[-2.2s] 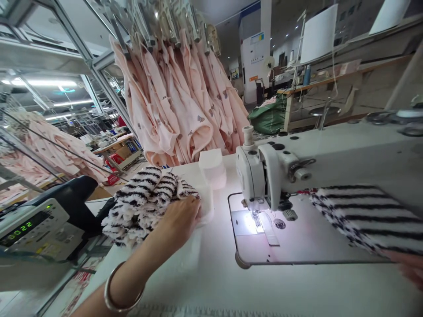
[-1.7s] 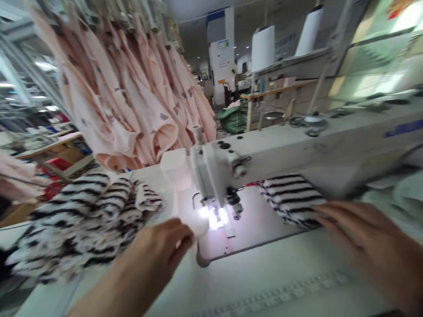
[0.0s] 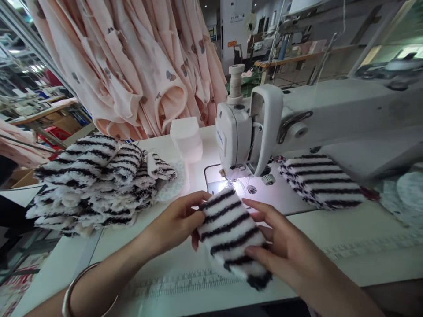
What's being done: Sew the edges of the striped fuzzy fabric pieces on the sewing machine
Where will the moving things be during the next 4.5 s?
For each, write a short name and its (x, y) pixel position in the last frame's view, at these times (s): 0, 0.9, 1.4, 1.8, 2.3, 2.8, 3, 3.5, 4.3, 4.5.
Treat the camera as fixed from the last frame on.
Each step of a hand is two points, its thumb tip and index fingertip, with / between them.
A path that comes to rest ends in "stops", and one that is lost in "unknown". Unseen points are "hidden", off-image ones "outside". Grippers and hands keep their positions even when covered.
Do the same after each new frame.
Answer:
black-and-white striped fuzzy fabric piece: (233, 236) (226, 236) (232, 230) (227, 226) (231, 222) (229, 216) (231, 215) (229, 212) stops
left hand: (213, 214)/(221, 210) (227, 203)/(222, 205) (227, 197)/(232, 188) (222, 204)/(233, 199) (228, 205)/(240, 194) (221, 200)/(229, 200) (222, 200)/(232, 197) (221, 219)/(226, 224) (226, 222)/(234, 223) (231, 230)/(242, 228)
right hand: (251, 246)/(245, 206) (250, 250)/(237, 227) unknown

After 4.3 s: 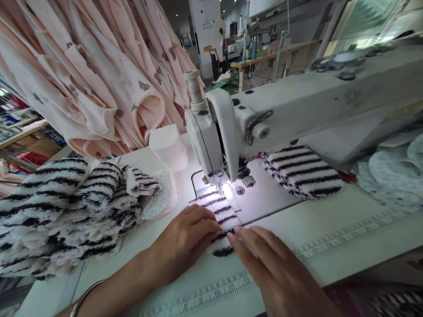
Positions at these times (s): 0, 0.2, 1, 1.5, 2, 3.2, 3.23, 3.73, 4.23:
black-and-white striped fuzzy fabric piece: (218, 220) (218, 219) (207, 200) (200, 196) (200, 202) (213, 204) stops
left hand: (214, 233)/(223, 232) (221, 241)/(231, 236) (210, 211)/(220, 204) (208, 206)/(210, 206) (204, 208)/(215, 205) (220, 226)/(224, 218) (221, 229)/(224, 220) (212, 231)/(220, 230) (221, 238)/(231, 229)
right hand: (260, 255)/(232, 235) (246, 271)/(227, 247) (234, 227)/(216, 214) (247, 203)/(224, 201) (242, 227)/(218, 209) (276, 226)/(239, 207) (279, 229)/(242, 209) (274, 241)/(242, 222) (253, 245)/(229, 225)

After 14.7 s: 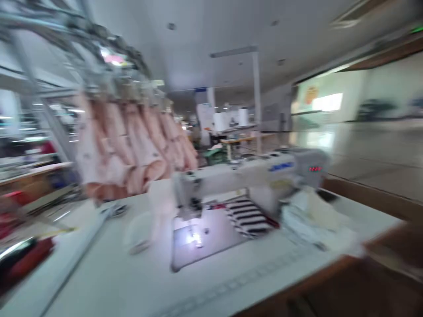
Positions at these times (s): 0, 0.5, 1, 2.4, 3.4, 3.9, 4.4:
tall stack of pale pink-white fabric pieces: (163, 199) (163, 199) (163, 199) (162, 196) (127, 196) (133, 219) (133, 222)
white patterned fabric piece: (139, 231) (139, 231) (139, 231) (167, 208) (146, 284) (155, 284) (163, 284)

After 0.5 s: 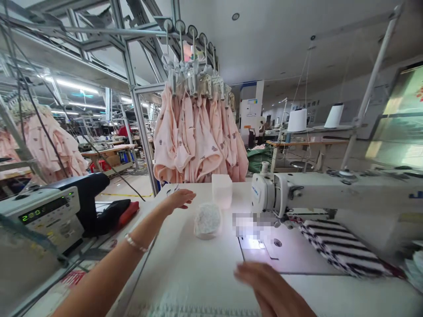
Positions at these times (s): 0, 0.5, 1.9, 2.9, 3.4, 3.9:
tall stack of pale pink-white fabric pieces: (222, 190) (222, 190) (221, 186) (207, 181) (209, 203) (208, 205)
white patterned fabric piece: (208, 218) (208, 218) (226, 199) (238, 271) (245, 274) (251, 277)
left hand: (196, 192)/(196, 193) (202, 191)/(202, 193) (217, 186)/(217, 191) (201, 170)/(204, 176) (208, 188)/(207, 198) (191, 185)/(201, 193)
right hand: (236, 261)/(234, 245) (220, 200)/(224, 198) (233, 192)/(231, 193) (250, 241)/(236, 233) unknown

